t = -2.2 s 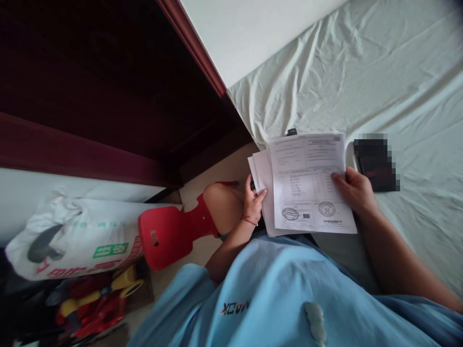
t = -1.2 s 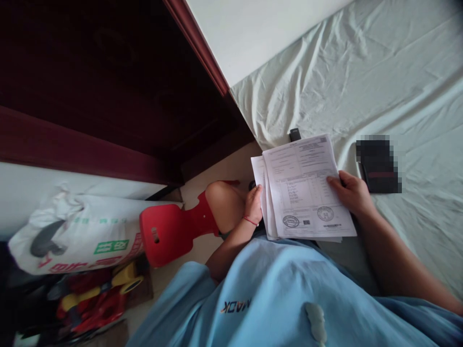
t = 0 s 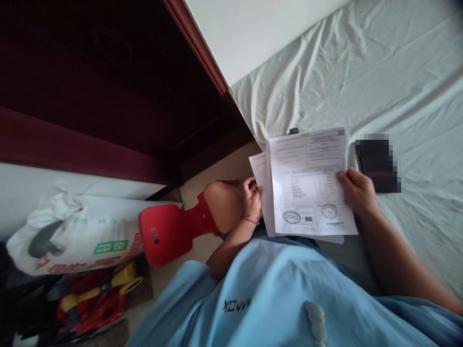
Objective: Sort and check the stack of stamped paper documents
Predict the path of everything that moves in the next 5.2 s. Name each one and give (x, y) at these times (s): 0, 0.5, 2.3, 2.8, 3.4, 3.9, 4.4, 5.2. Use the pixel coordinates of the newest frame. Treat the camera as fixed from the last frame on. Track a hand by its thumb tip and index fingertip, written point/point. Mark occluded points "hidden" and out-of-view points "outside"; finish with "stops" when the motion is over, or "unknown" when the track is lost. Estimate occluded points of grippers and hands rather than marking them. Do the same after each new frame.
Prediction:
left hand: (263, 184)/(254, 180) (264, 184)/(265, 184) (263, 182)/(260, 186) (263, 181)/(252, 177) (266, 176)/(256, 177) (270, 178)/(268, 184) (269, 179)/(264, 184) (267, 178)/(268, 178)

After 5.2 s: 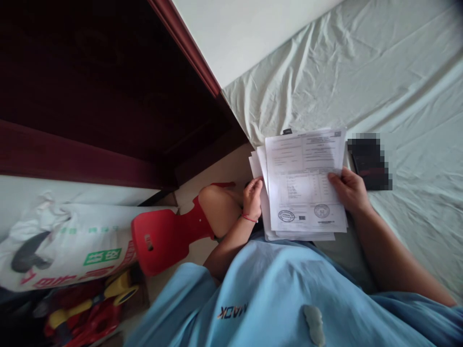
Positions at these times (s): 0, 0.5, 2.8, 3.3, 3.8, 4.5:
right hand: (326, 174)/(328, 177) (323, 175)/(329, 179) (336, 167)/(338, 179) (332, 166)/(337, 179) (330, 170)/(333, 179) (329, 173)/(328, 178)

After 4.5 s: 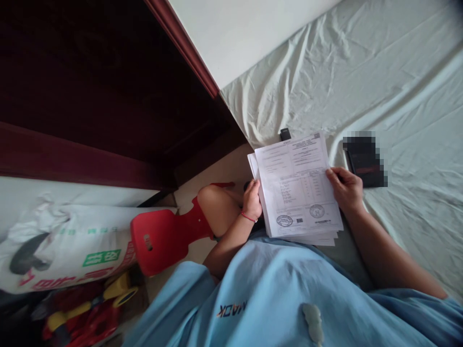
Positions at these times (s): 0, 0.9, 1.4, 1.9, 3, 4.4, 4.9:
stack of stamped paper documents: (295, 189) (295, 193) (291, 190) (290, 186) (288, 185) (310, 167) (321, 206)
left hand: (261, 179)/(261, 178) (275, 187)/(275, 184) (273, 186)/(273, 183) (270, 185)/(272, 181) (270, 192)/(272, 185) (285, 190)/(280, 173) unknown
right hand: (326, 171)/(325, 176) (328, 173)/(326, 177) (327, 167)/(327, 168) (314, 149)/(316, 153) (292, 136)/(294, 139) (327, 175)/(322, 168) (322, 180)/(314, 172)

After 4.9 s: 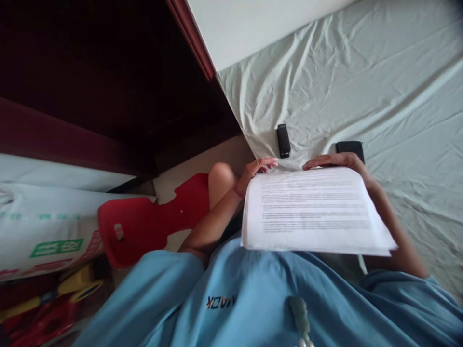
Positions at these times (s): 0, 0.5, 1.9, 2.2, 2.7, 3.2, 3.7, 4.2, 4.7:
stack of stamped paper documents: (311, 204) (297, 181) (300, 187) (300, 191) (294, 192) (294, 192) (295, 197) (296, 200) (303, 199)
right hand: (316, 179)/(307, 171) (316, 169)/(311, 166) (322, 190)/(314, 184) (319, 195)/(310, 182) (311, 193)/(302, 183) unknown

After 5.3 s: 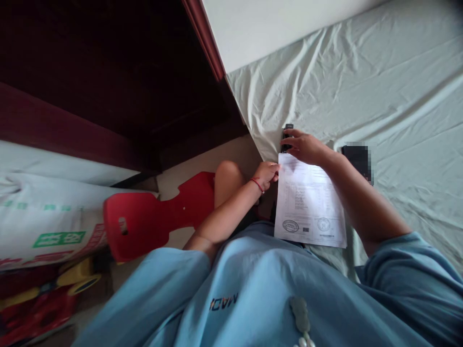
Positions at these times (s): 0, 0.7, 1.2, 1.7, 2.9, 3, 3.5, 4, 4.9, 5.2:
stack of stamped paper documents: (307, 198) (307, 198) (307, 199) (307, 201) (275, 197) (278, 196) (290, 184) (282, 180) (286, 180) (289, 177)
left hand: (284, 167)/(280, 170) (282, 166)/(281, 170) (283, 167)/(281, 172) (288, 165)/(280, 174) (252, 185)/(244, 189) (255, 184)/(247, 189) (257, 184)/(264, 182) (268, 187)/(266, 184) (258, 182)/(254, 178) (255, 179)/(254, 177)
right hand: (290, 150)/(277, 145) (276, 134)/(274, 123) (265, 137)/(264, 128) (266, 139)/(264, 135) (296, 173)/(297, 166) (298, 173)/(298, 167) (307, 181)/(302, 184) (308, 174)/(310, 175) (310, 173)/(310, 175) (311, 171)/(310, 168)

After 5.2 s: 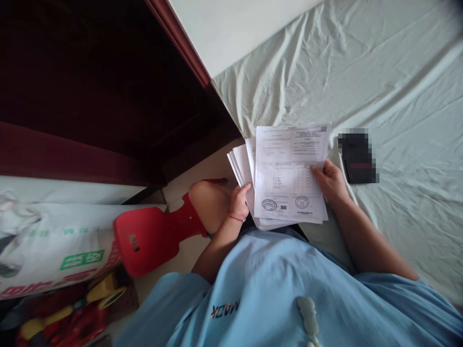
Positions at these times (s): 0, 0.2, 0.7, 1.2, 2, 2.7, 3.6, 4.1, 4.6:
left hand: (252, 182)/(252, 180) (253, 183)/(252, 179) (249, 181)/(248, 177) (250, 180)/(234, 169) (250, 178)/(248, 180) (252, 179)/(238, 169) (248, 177)/(246, 184) (245, 179)/(243, 184) (243, 177)/(244, 181)

